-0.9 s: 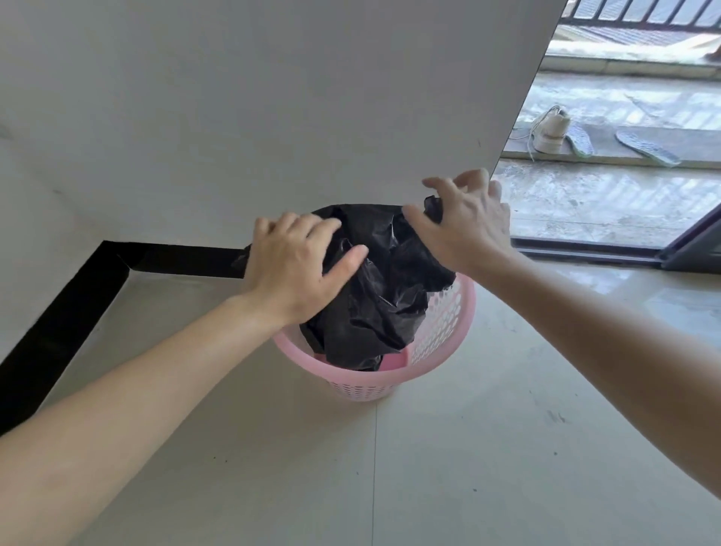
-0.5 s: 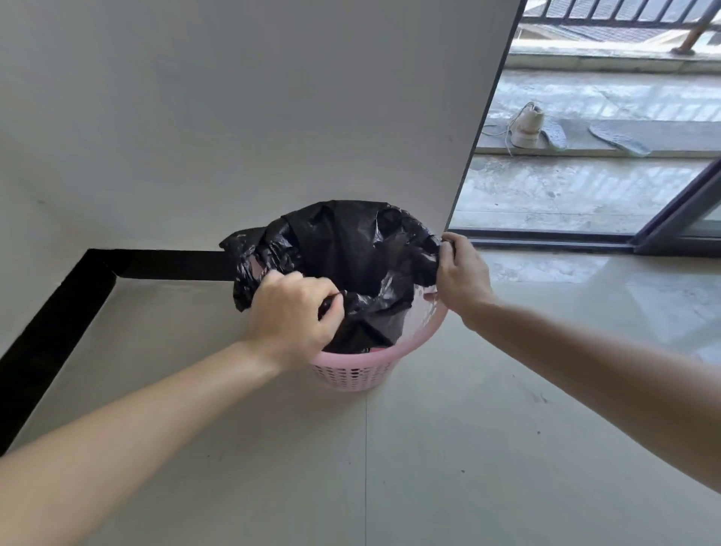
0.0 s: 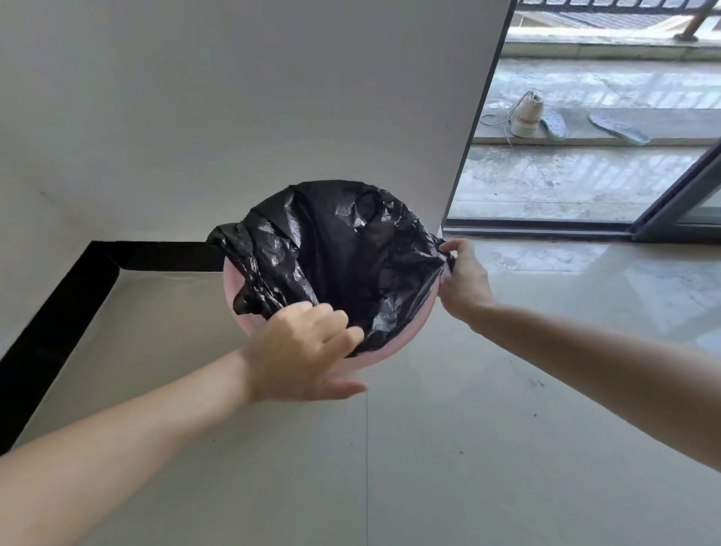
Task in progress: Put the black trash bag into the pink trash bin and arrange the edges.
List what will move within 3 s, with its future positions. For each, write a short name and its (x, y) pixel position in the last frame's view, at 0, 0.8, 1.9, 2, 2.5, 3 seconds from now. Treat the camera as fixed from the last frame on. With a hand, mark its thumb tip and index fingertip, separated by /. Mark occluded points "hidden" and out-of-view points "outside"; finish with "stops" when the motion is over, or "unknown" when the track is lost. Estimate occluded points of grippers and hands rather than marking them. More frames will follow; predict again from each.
black trash bag: (336, 261) (324, 253) (313, 260) (316, 256) stops
pink perforated trash bin: (335, 302) (325, 293) (311, 300) (313, 296) (315, 294) (318, 292)
left hand: (366, 365)/(351, 331) (326, 321)/(348, 324) (233, 284)/(224, 271) (235, 286)/(226, 270) (237, 277)/(223, 237) (293, 257)/(296, 243)
right hand: (440, 257)/(439, 252) (399, 285)/(385, 290) (344, 333)/(340, 338) (351, 335)/(346, 335) (397, 258)/(400, 219) (389, 228)/(411, 194)

